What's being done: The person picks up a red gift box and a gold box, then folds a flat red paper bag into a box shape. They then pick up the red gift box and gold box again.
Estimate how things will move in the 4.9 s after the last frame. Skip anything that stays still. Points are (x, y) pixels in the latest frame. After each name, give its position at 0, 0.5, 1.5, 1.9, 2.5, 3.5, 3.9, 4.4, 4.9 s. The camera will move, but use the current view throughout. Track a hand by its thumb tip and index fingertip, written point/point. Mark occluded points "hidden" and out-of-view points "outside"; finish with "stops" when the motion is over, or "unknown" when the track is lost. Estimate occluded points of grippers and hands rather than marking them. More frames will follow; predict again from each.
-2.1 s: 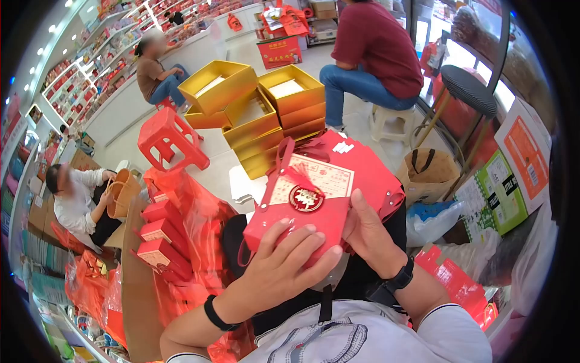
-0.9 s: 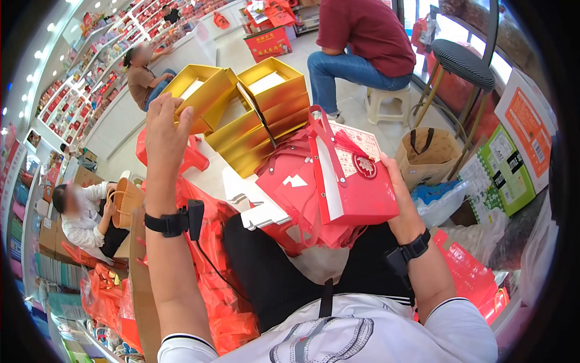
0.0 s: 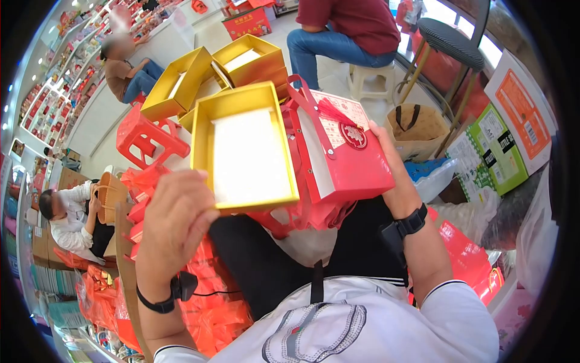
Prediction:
red gift box sleeve with tassel: (343, 147) (340, 152) (311, 173) (290, 175) (227, 235) (157, 273) stops
gold box tray: (243, 150) (262, 191) (250, 186) (234, 180) hidden hidden hidden hidden hidden
red gift box sleeve with tassel: (278, 174) (278, 174) (278, 174) (278, 174) (278, 174) (278, 174) (278, 174) (278, 174) (314, 173)
left hand: (214, 210)/(207, 203) (233, 253)/(231, 248) (247, 235)/(244, 226) (249, 232)/(249, 220) (206, 256)/(212, 234) (144, 281)/(139, 272) (147, 282)/(138, 278) (228, 224)/(237, 214) (280, 179)/(286, 183)
right hand: (372, 122)/(348, 122) (368, 118)/(345, 120) (334, 136)/(318, 137) (326, 140)/(312, 146) (258, 199)/(255, 190) (233, 243)/(227, 224) (263, 239)/(254, 226) (364, 136)/(365, 126) (369, 143)/(370, 133)

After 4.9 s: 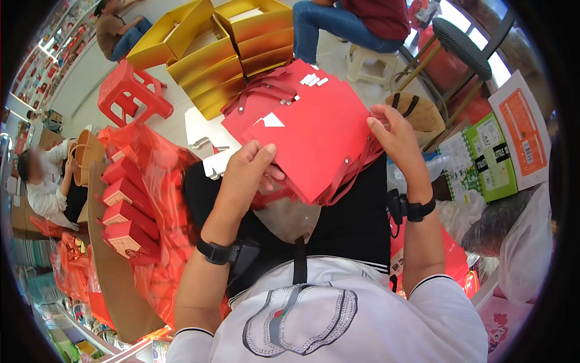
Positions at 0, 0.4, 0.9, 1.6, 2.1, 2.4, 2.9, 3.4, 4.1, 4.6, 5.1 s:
red gift box sleeve with tassel: (313, 141) (271, 179) (229, 212) (234, 237) (233, 252) (178, 211) (194, 207) (185, 227) (194, 229) (206, 230) (200, 237)
left hand: (271, 143)/(276, 149) (188, 151)/(202, 151) (189, 180)/(189, 173) (216, 211)/(207, 191) (217, 253)/(204, 226) (141, 224)/(142, 209) (153, 225)/(156, 210) (147, 250)/(147, 223) (161, 234)/(157, 223) (190, 220)/(188, 217) (142, 245)/(153, 221)
right hand: (370, 120)/(371, 111) (378, 116)/(381, 87) (237, 185)/(223, 162) (249, 220)/(253, 220) (243, 221)/(244, 208) (232, 219)/(234, 178) (231, 197)/(231, 176) (200, 218)/(203, 182) (203, 203)/(202, 189) (208, 211)/(205, 194) (212, 207)/(205, 189)

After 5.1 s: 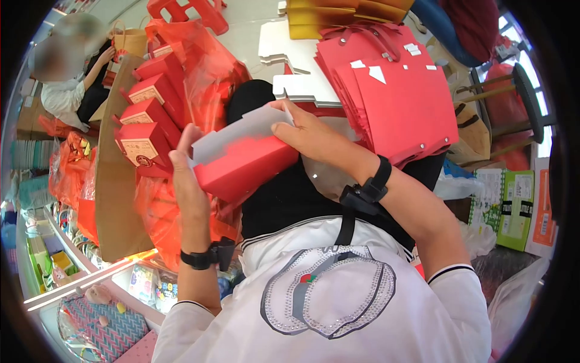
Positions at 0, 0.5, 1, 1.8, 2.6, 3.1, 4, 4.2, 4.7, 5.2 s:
red gift box sleeve with tassel: (246, 159) (247, 158) (246, 158) (252, 154) (250, 158) (256, 158) (247, 155) (234, 109) (406, 64) (440, 100)
left hand: (171, 150)/(192, 126) (193, 158)/(197, 136) (212, 153)/(210, 133) (204, 146)/(214, 134) (215, 151)/(218, 145) (214, 149)/(220, 143) (225, 179)/(190, 129) (213, 170)/(132, 108) (402, 145)/(447, 141) outside
right hand: (276, 128)/(268, 108) (280, 125)/(271, 108) (269, 126)/(267, 109) (273, 129)/(274, 110) (271, 135)/(261, 127) (272, 134)/(266, 128) (288, 97)/(279, 105) (350, 64)/(322, 76) (478, 110)/(429, 81) (477, 110)/(455, 83)

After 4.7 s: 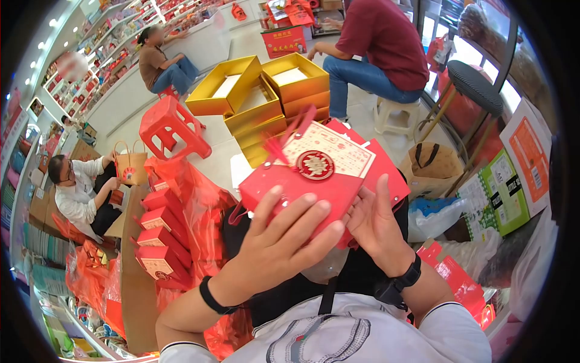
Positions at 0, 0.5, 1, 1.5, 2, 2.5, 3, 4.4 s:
gold box tray: (224, 87) (224, 87) (224, 87) (218, 84) (272, 171) (272, 165) (254, 184) hidden
red gift box sleeve with tassel: (306, 181) (364, 177) (367, 172) (364, 171) (366, 167) (343, 179) (315, 191) (232, 258)
left hand: (314, 239)/(334, 227) (174, 91)/(166, 85) (184, 89)/(191, 105) (181, 93)/(188, 105) (211, 160)/(230, 164) (226, 177)/(239, 173) (210, 205)/(223, 197) (223, 269)/(213, 248)
right hand: (386, 172)/(341, 173) (397, 165)/(373, 154) (395, 161)/(373, 152) (392, 161)/(370, 153) (397, 156)/(374, 148) (380, 161)/(357, 154) (356, 170)/(339, 168) (261, 244)/(260, 227)

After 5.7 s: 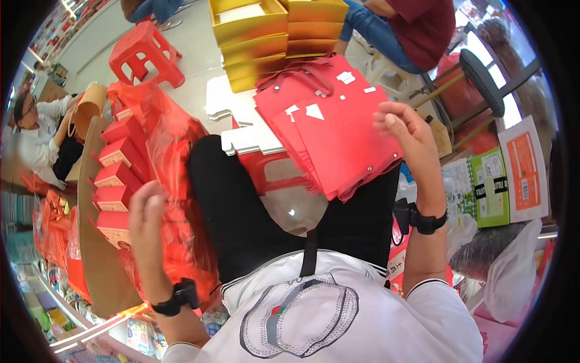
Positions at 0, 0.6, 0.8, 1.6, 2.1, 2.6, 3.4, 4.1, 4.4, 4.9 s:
red gift box sleeve with tassel: (344, 136) (352, 142) (350, 142) (248, 191) (247, 218) (229, 234) (160, 194) (199, 161) (263, 104) (336, 94)
left hand: (153, 197)/(156, 182) (314, 127)/(313, 129) (302, 116)/(309, 123) (219, 142)/(217, 132) (226, 164)/(219, 160) (213, 207)/(202, 190) (116, 201)/(117, 183) (142, 184)/(141, 163) (197, 131)/(187, 99) (273, 61)/(269, 56)
right hand: (388, 117)/(378, 108) (400, 129)/(401, 122) (411, 123)/(412, 111) (274, 170)/(266, 147) (263, 190)/(265, 177) (261, 250)/(263, 237) (236, 192)/(245, 137) (252, 152)/(252, 125) (352, 80)/(343, 60) (402, 81)/(387, 69)

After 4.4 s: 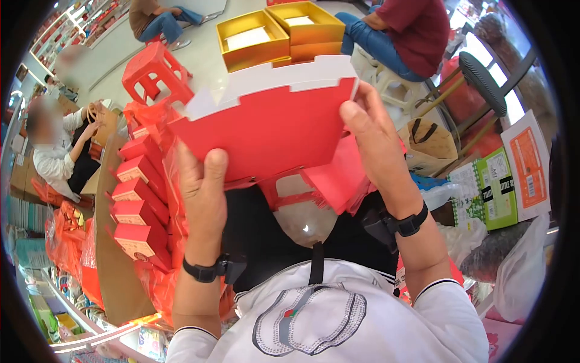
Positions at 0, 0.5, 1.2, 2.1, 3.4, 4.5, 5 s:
red gift box sleeve with tassel: (270, 127) (337, 113) (342, 121) (335, 131) (339, 134) (364, 117) (393, 120)
left hand: (214, 151)/(203, 122) (278, 88)/(274, 81) (293, 102)/(283, 82) (295, 110)/(295, 89) (300, 113)/(304, 106) (354, 174)/(385, 151) (306, 30)/(299, 10)
right hand: (345, 102)/(339, 82) (396, 95)/(382, 85) (392, 98)/(378, 85) (373, 120)/(363, 97) (368, 115)/(364, 111) (409, 118)/(383, 108) (425, 121)/(403, 109)

